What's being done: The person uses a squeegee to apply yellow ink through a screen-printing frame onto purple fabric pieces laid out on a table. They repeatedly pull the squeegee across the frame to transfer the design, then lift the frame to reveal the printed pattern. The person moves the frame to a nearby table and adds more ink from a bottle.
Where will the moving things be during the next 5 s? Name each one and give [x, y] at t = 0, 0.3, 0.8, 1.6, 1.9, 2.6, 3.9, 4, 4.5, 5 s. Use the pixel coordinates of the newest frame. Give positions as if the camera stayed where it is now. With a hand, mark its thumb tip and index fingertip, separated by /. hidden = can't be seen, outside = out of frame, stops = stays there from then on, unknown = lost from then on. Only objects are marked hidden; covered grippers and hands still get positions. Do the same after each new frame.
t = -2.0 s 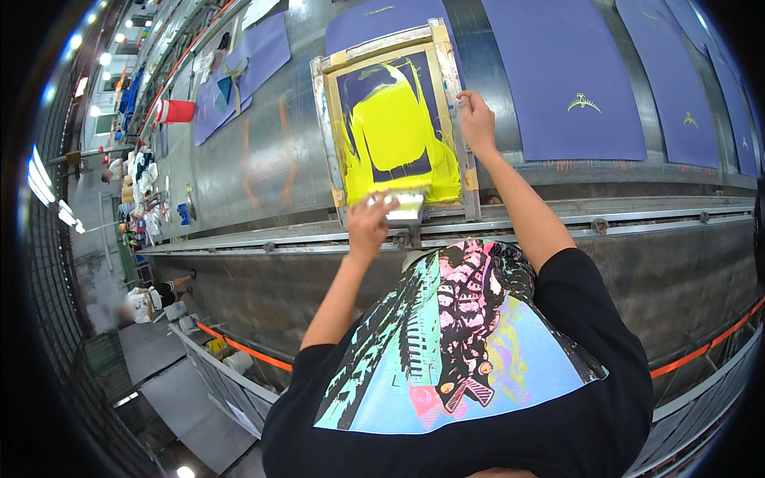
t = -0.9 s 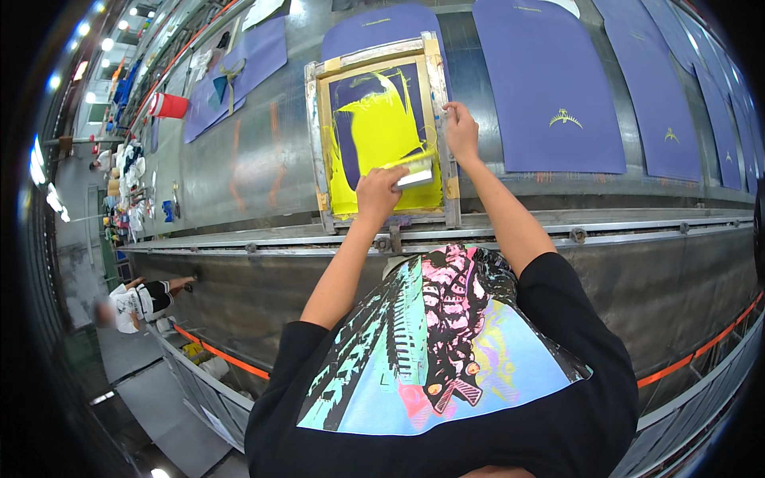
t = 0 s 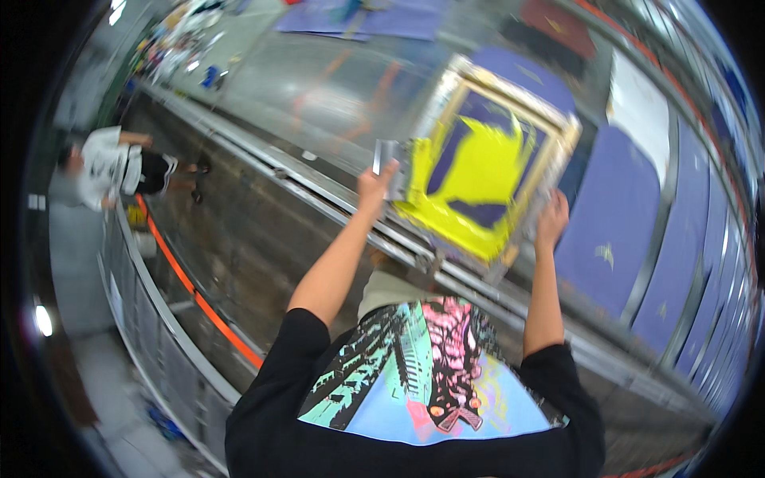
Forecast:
wooden screen-printing frame with yellow ink: [480, 167] [489, 197] [462, 214] [195, 167] [167, 138] [136, 112] [117, 87] [118, 85] [121, 69] [118, 60]
metal-handled squeegee: [399, 170] [384, 195] [340, 208] [177, 236] [150, 198] [126, 160] [110, 122] [110, 121] [111, 95] [105, 82]
left hand: [395, 163]/[394, 170] [367, 190]/[386, 196] [311, 205]/[343, 200] [169, 243]/[177, 238] [143, 206]/[151, 200] [119, 167]/[125, 162] [107, 124]/[109, 126] [107, 124]/[108, 125] [106, 99]/[110, 99] [103, 84]/[106, 82]
right hand: [554, 196]/[555, 189] [582, 245]/[581, 234] [578, 279]/[579, 263] [220, 110]/[223, 112] [183, 84]/[187, 85] [141, 73]/[143, 75] [120, 61]/[121, 64] [119, 61]/[120, 64] [127, 46]/[127, 49] [125, 44]/[125, 46]

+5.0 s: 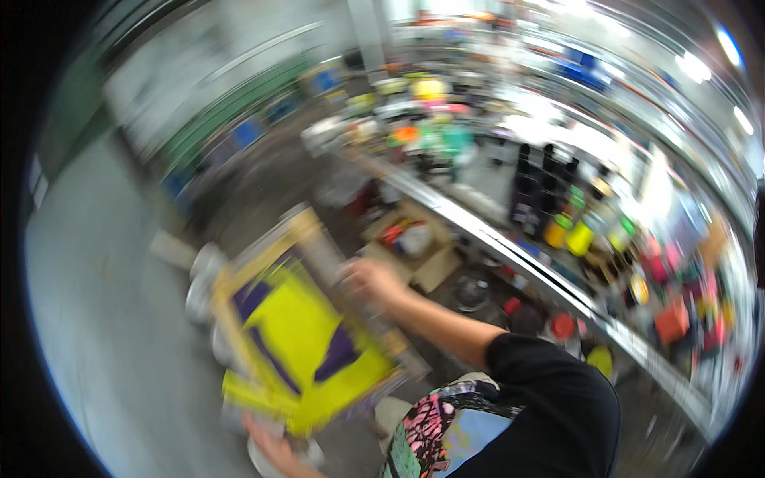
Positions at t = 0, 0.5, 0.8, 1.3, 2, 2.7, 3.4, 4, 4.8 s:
wooden screen-printing frame with yellow ink: [308, 329] [243, 218] [252, 182] [227, 178] [271, 112] [308, 97] [313, 90] stops
metal-handled squeegee: [255, 406] [209, 312] [198, 277] [190, 240] [259, 144] [322, 118] [346, 123] [341, 121] [339, 128]
left hand: [256, 424]/[251, 400] [248, 247]/[251, 240] [231, 222]/[232, 217] [192, 243]/[185, 245] [254, 139]/[259, 144] [320, 112]/[324, 119] [344, 118]/[348, 125] [336, 123]/[337, 122] [335, 130]/[336, 130]
right hand: [352, 271]/[345, 276] [255, 218]/[260, 229] [271, 178]/[272, 188] [246, 171]/[246, 179] [303, 125]/[303, 129] [342, 133]/[341, 137] [357, 135]/[358, 138] [342, 115]/[347, 120] [319, 133]/[330, 134]

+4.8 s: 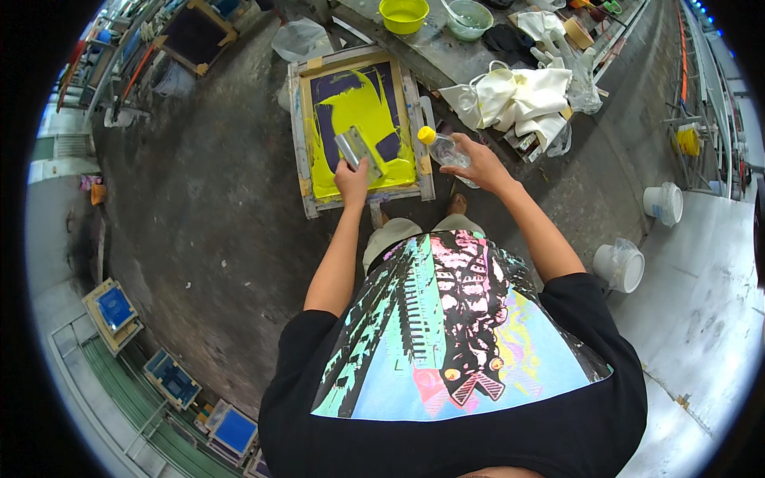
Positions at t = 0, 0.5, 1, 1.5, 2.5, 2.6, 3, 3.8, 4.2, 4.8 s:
metal-handled squeegee: [359, 152] [342, 157] [361, 156] [308, 182] [360, 153] [366, 149] [301, 160] [371, 179] [311, 177] [362, 166]
clear plastic bottle with yellow cap: [446, 149] [435, 162] [422, 169] [439, 160] [426, 161] [429, 156] [455, 164] [460, 171] [477, 177] [471, 175]
left hand: [365, 159]/[358, 164] [348, 169]/[339, 174] [366, 164]/[358, 168] [310, 186]/[307, 188] [366, 160]/[358, 164] [372, 158]/[364, 161] [312, 169]/[301, 168] [365, 199]/[374, 183] [317, 196]/[310, 195] [367, 176]/[360, 176]
right hand: [444, 171]/[453, 136] [440, 182]/[440, 147] [431, 185]/[424, 156] [424, 189]/[417, 171] [436, 177]/[430, 145] [436, 173]/[435, 139] [451, 184]/[461, 147] [446, 190]/[458, 151] [461, 193]/[477, 156] [458, 190]/[476, 154]

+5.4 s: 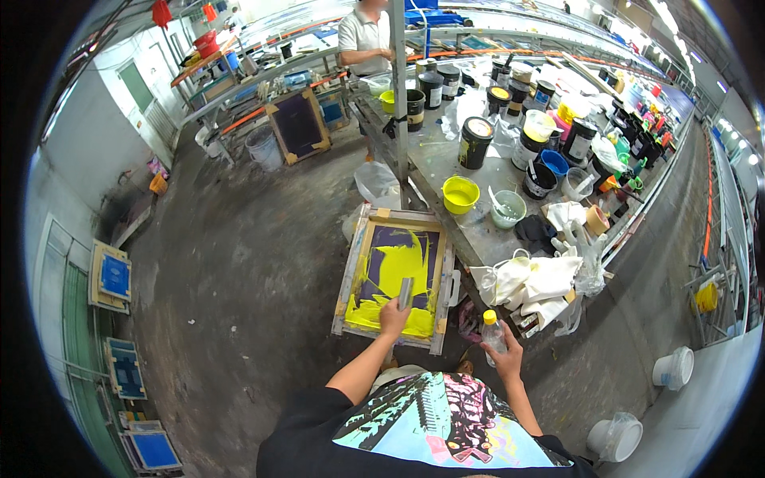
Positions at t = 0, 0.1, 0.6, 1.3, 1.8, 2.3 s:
metal-handled squeegee: [406, 294] [416, 290] [361, 278] [380, 292] [386, 288] [380, 282]
clear plastic bottle with yellow cap: [493, 336] [491, 330] [495, 329] [492, 320] [479, 323] [445, 315]
left hand: [409, 307]/[402, 304] [421, 304]/[413, 302] [365, 293]/[358, 291] [382, 303]/[376, 301] [390, 299]/[385, 296] [383, 293]/[376, 292]
right hand: [482, 346]/[502, 322] [481, 341]/[501, 317] [485, 340]/[506, 317] [482, 333]/[502, 309] [472, 338]/[485, 310] [453, 330]/[453, 306]

